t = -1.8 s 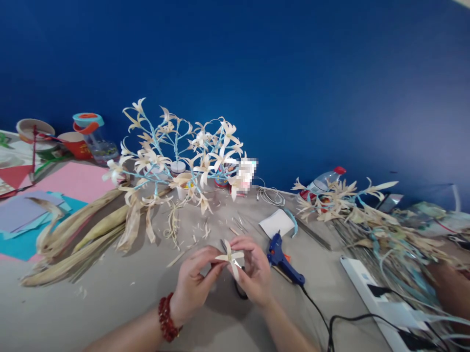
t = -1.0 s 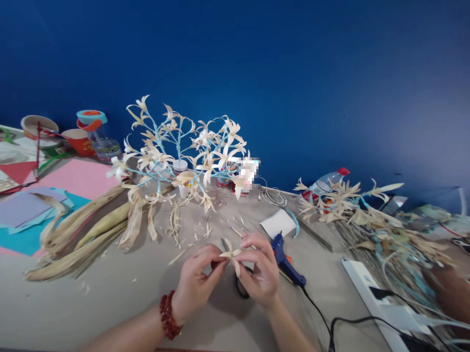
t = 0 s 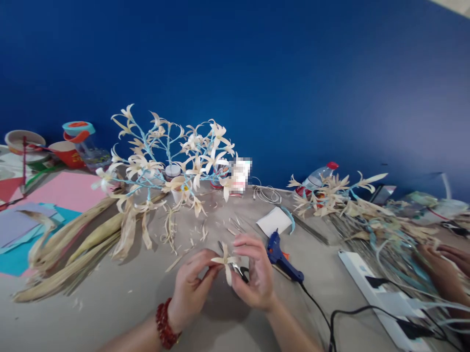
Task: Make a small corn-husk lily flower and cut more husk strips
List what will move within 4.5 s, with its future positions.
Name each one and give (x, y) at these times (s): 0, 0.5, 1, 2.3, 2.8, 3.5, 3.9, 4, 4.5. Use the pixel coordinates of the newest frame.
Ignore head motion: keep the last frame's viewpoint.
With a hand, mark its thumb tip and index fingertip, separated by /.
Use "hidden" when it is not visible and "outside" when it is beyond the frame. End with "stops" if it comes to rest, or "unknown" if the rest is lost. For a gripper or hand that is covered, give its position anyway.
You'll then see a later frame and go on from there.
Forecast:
small corn-husk lily flower: (225, 261) (222, 269) (223, 270) (224, 268) (229, 276) (225, 267) (220, 256) stops
left hand: (218, 264)/(223, 268) (216, 267)/(224, 273) (217, 268)/(222, 274) (222, 268)/(226, 274) (224, 273)/(231, 279) (221, 267)/(225, 273) (219, 260)/(219, 261) (220, 261)/(220, 261) (221, 262)/(223, 267)
right hand: (235, 271)/(237, 253) (242, 239)/(238, 234) (238, 256)/(234, 244) (237, 266)/(233, 261) (239, 271)/(234, 272) (240, 274)/(234, 263) (236, 268)/(235, 257) (233, 268)/(232, 259) (238, 256)/(236, 250)

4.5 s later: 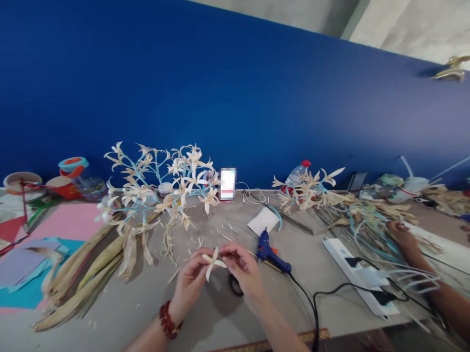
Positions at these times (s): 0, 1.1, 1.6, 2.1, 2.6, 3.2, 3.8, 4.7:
small corn-husk lily flower: (213, 262) (211, 268) (205, 260) (205, 255) (204, 252) (207, 257) (216, 271) (221, 285)
tiny corn-husk stamen piece: hidden hidden hidden hidden hidden (213, 233) (230, 258) (222, 273)
left hand: (213, 266)/(215, 269) (206, 267)/(212, 271) (203, 262)/(207, 264) (204, 261)/(206, 263) (205, 261)/(206, 262) (204, 262)/(207, 264) (211, 272)/(217, 277) (217, 284)/(220, 288)
right hand: (225, 258)/(224, 253) (216, 245)/(213, 243) (217, 251)/(215, 249) (222, 254)/(221, 253) (211, 215)/(212, 213) (214, 230)/(215, 231) (237, 259)/(233, 258) (225, 267)/(211, 259)

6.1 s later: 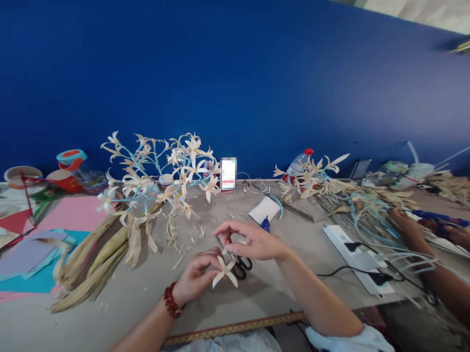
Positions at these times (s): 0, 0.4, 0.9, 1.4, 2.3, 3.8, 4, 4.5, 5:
small corn-husk lily flower: (225, 270) (228, 280) (227, 289) (225, 291) (219, 265) (206, 237) stops
blue hot glue gun: (265, 227) (265, 227) (265, 227) (265, 227) (265, 227) (267, 238) (267, 238) (281, 234) (265, 246)
tiny corn-husk stamen piece: (225, 253) (223, 267) (220, 276) (221, 278) (241, 247) (220, 266) stops
left hand: (220, 271)/(224, 276) (222, 283)/(224, 283) (221, 289)/(221, 292) (218, 293)/(222, 291) (216, 268)/(218, 268) (205, 245)/(204, 249) (207, 246)/(207, 249) stops
right hand: (228, 247)/(216, 236) (225, 261)/(204, 263) (223, 274)/(203, 275) (224, 276)/(204, 279) (251, 254)/(246, 250) (274, 250)/(271, 235) (277, 251)/(272, 235) (281, 243)/(277, 232) unknown

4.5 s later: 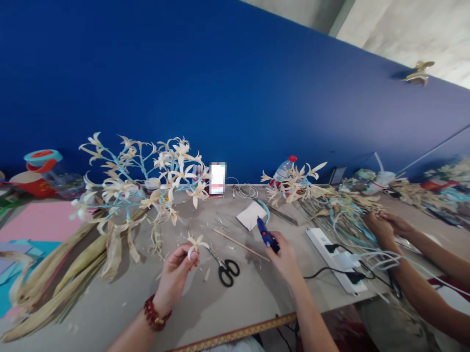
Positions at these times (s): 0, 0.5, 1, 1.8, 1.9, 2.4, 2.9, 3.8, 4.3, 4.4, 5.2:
small corn-husk lily flower: (196, 244) (195, 242) (197, 245) (205, 252) (205, 251) (204, 249) (205, 249) (205, 249) (205, 249) (205, 249) (181, 237)
blue hot glue gun: (267, 238) (252, 250) (225, 273) (229, 274) (230, 273) (226, 276) (226, 278) (223, 279) (222, 285) (223, 285) (256, 233)
left hand: (195, 253)/(195, 255) (195, 251)/(195, 253) (196, 253)/(196, 257) (204, 254)/(202, 261) (203, 255)/(202, 263) (204, 257)/(201, 266) (204, 257)/(203, 264) (204, 258)/(203, 264) (205, 256)/(204, 263) (205, 256)/(204, 264) (181, 246)/(179, 249)

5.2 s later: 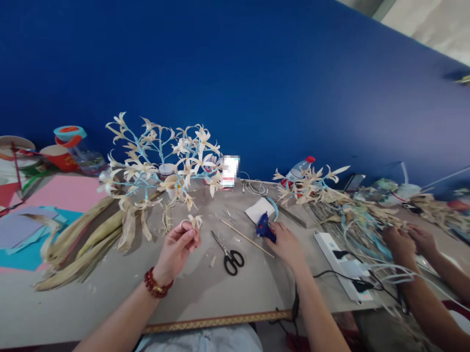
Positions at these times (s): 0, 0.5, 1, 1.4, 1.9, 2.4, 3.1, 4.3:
small corn-husk lily flower: (195, 222) (206, 228) (215, 238) (214, 237) (214, 237) (214, 240) (218, 251) (218, 253)
tiny corn-husk stamen piece: (213, 261) (213, 262) (228, 235) (218, 235) hidden hidden hidden hidden
left hand: (194, 231)/(192, 233) (206, 237)/(203, 238) (215, 243)/(213, 247) (215, 243)/(212, 247) (215, 243)/(212, 248) (212, 248)/(210, 253) (213, 257)/(215, 259) (213, 258)/(216, 261)
right hand: (268, 236)/(269, 225) (214, 259)/(216, 256) (233, 238)/(231, 240) (226, 236)/(222, 238) (225, 236)/(220, 239) (224, 247)/(228, 232) (219, 255)/(218, 252) (223, 258)/(222, 259)

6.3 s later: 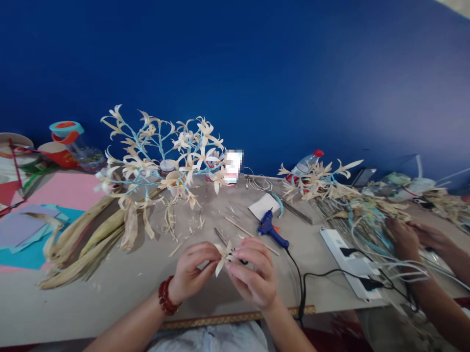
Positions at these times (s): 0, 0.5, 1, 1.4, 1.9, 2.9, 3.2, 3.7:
small corn-husk lily flower: (224, 256) (222, 248) (222, 248) (224, 251) (224, 252) (222, 245) stops
right hand: (235, 268)/(225, 268) (226, 255)/(226, 244) (223, 253)/(226, 256) (224, 255)/(226, 257) (225, 256)/(226, 256) (223, 250)/(225, 250) stops

